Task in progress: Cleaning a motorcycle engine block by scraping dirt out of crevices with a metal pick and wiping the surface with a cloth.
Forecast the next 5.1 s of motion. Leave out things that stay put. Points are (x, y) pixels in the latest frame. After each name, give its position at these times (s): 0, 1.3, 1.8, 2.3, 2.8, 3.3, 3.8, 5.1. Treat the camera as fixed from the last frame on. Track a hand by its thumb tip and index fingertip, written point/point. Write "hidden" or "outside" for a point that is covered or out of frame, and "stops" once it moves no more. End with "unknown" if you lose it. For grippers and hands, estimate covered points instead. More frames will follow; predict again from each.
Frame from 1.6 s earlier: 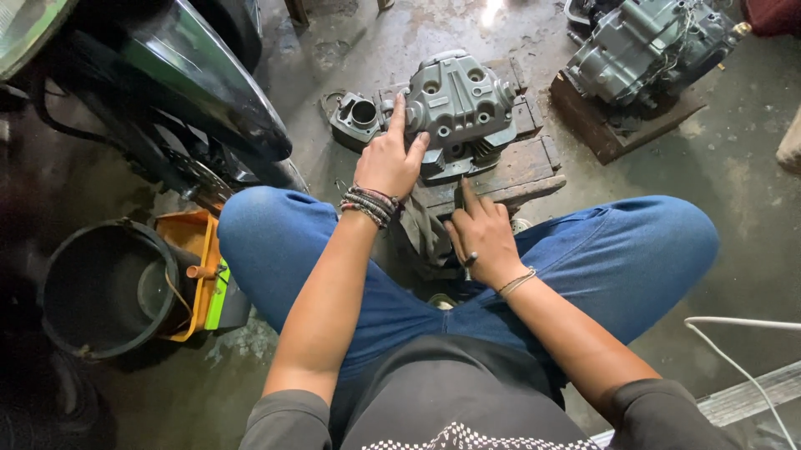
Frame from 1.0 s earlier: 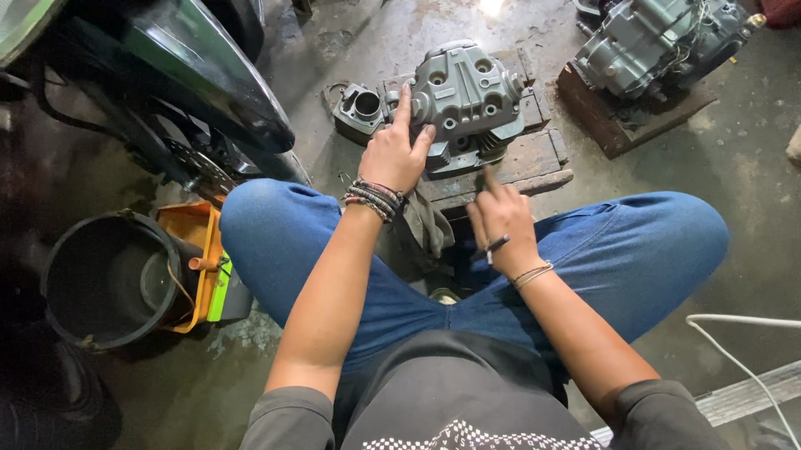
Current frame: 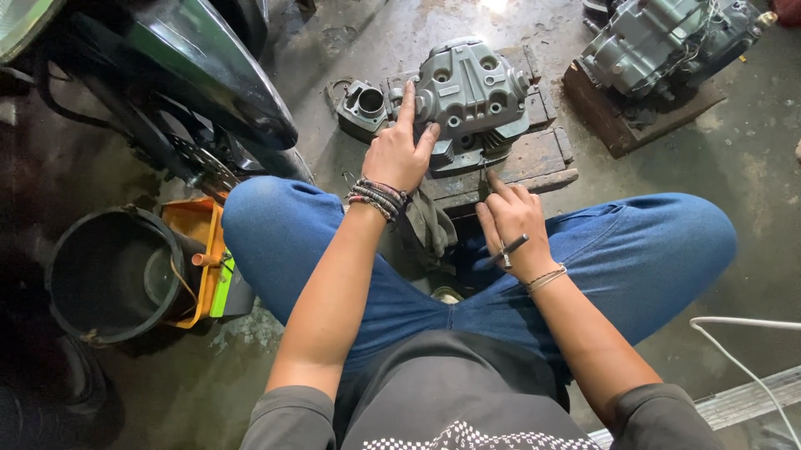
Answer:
T-handle metal pick: (496, 222) (543, 198) (546, 201) (533, 209) (545, 195) (525, 203) (520, 208) (492, 213)
right hand: (480, 207)/(488, 211) (537, 171)/(512, 173) (529, 173)/(514, 165) (516, 185)/(503, 171) (529, 179)/(517, 166) (510, 181)/(499, 166) (495, 186)/(482, 175) (477, 196)/(470, 183)

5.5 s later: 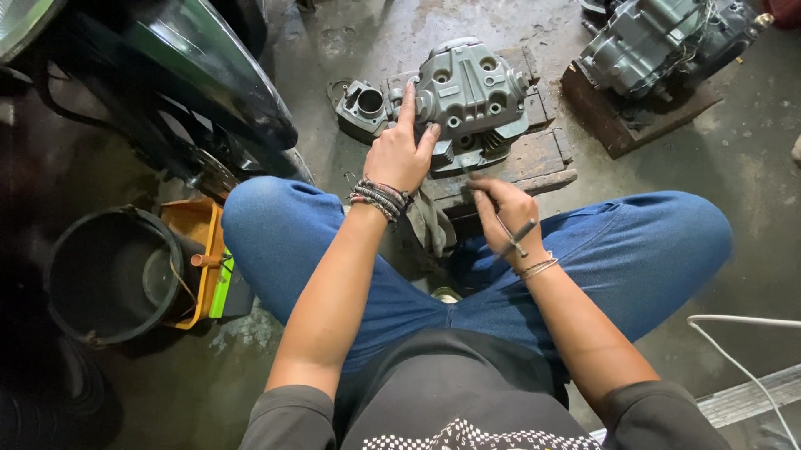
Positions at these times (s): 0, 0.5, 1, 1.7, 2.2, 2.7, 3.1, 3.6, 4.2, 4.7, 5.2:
T-handle metal pick: (497, 216) (499, 212) (500, 214) (497, 209) (489, 212) (490, 217) (493, 210) (485, 211) (482, 212) (487, 210) (479, 217)
right hand: (479, 195)/(472, 183) (485, 186)/(479, 180) (487, 187)/(477, 181) (486, 189)/(490, 177) (482, 199)/(484, 172) (478, 203)/(482, 182) (485, 197)/(488, 174) (472, 201)/(477, 177) (470, 204)/(471, 177) (475, 201)/(480, 173) (464, 209)/(474, 176)

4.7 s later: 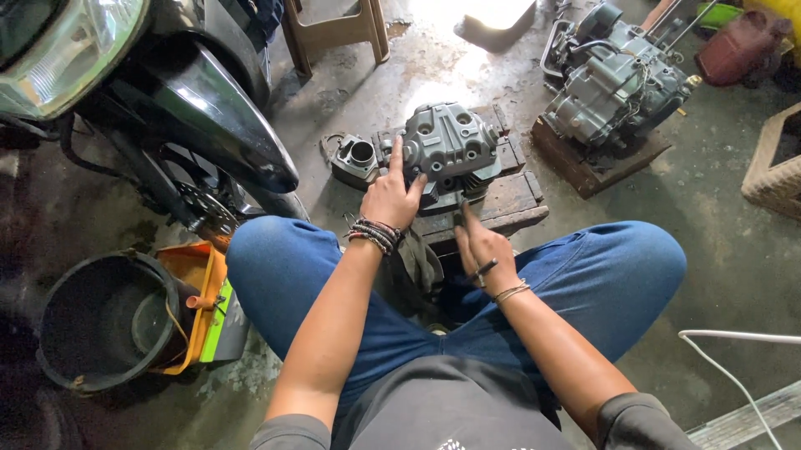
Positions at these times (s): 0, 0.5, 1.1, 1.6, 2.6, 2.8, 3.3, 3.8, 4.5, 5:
T-handle metal pick: (471, 240) (463, 246) (451, 252) (453, 251) (455, 249) (453, 251) (481, 245) (498, 236) stops
right hand: (459, 232)/(462, 206) (449, 240)/(457, 209) (438, 246)/(444, 211) (442, 244)/(449, 209) (442, 243)/(446, 210) (440, 245)/(442, 212) (468, 227)/(468, 207) (488, 219)/(490, 193) stops

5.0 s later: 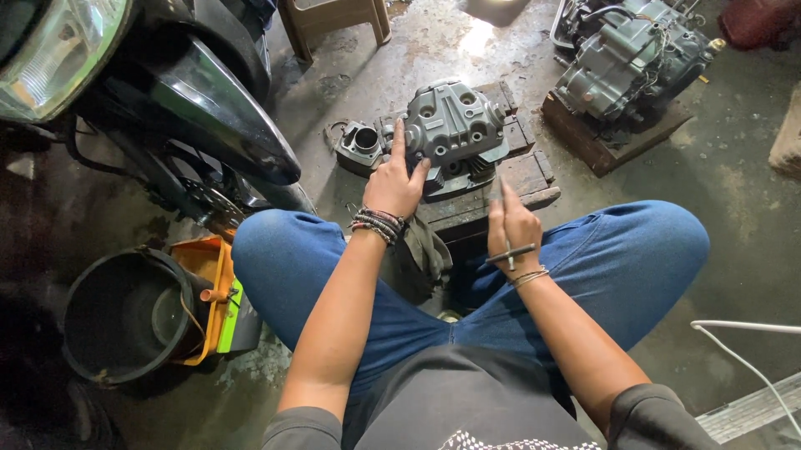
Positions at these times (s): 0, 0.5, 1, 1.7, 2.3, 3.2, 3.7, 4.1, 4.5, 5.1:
T-handle metal pick: (504, 221) (520, 228) (496, 242) (528, 224) (511, 225) (542, 214) (547, 213) (548, 210) (546, 199) (541, 194)
olive-gray cloth: (423, 254) (417, 245) (432, 230) (471, 225) (442, 242) stops
gray engine cylinder head: (453, 132) (454, 132) (454, 132) (454, 132) (454, 140) (446, 136) (433, 154) (437, 149) (427, 161) (428, 161)
left hand: (427, 162)/(400, 121) (422, 149)/(391, 109) (442, 153)/(442, 114) (508, 178)/(508, 139) (500, 147)/(460, 86) (481, 149)/(477, 74) (478, 176)/(488, 105) (476, 170)/(483, 103) (473, 184)/(482, 113) (471, 179)/(483, 111)
right hand: (492, 202)/(498, 178) (514, 213)/(501, 203) (487, 226)/(477, 210) (523, 202)/(519, 184) (507, 205)/(514, 181) (534, 202)/(518, 190) (537, 199)/(524, 191) (539, 196)/(530, 183) (541, 183)/(533, 171) (532, 185)/(511, 188)

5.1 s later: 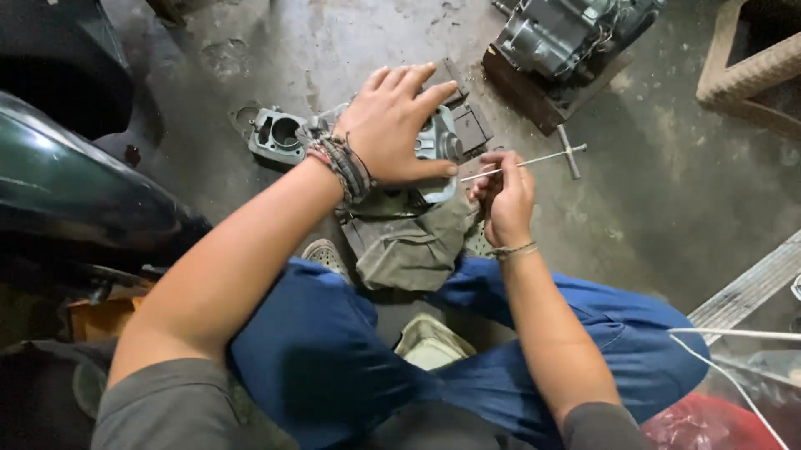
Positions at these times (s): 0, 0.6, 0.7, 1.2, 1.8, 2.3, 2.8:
T-handle metal pick: (523, 164) (530, 184) (531, 186) (521, 183) (508, 172) (513, 202) (508, 205)
gray engine cylinder head: (390, 148) (393, 126) (393, 126) (393, 126) (393, 126) (393, 126) (409, 123)
left hand: (451, 168)/(451, 78) (463, 164)/(460, 156) (471, 160)/(465, 158) (466, 153)/(469, 145) (471, 148)/(470, 143) (476, 157)/(470, 154) (463, 138)/(446, 58)
right hand: (512, 154)/(488, 159) (507, 168)/(488, 175) (502, 171)/(484, 171) (484, 213)/(481, 207) (518, 181)/(518, 181) (529, 217)/(521, 203) (526, 226)/(516, 213)

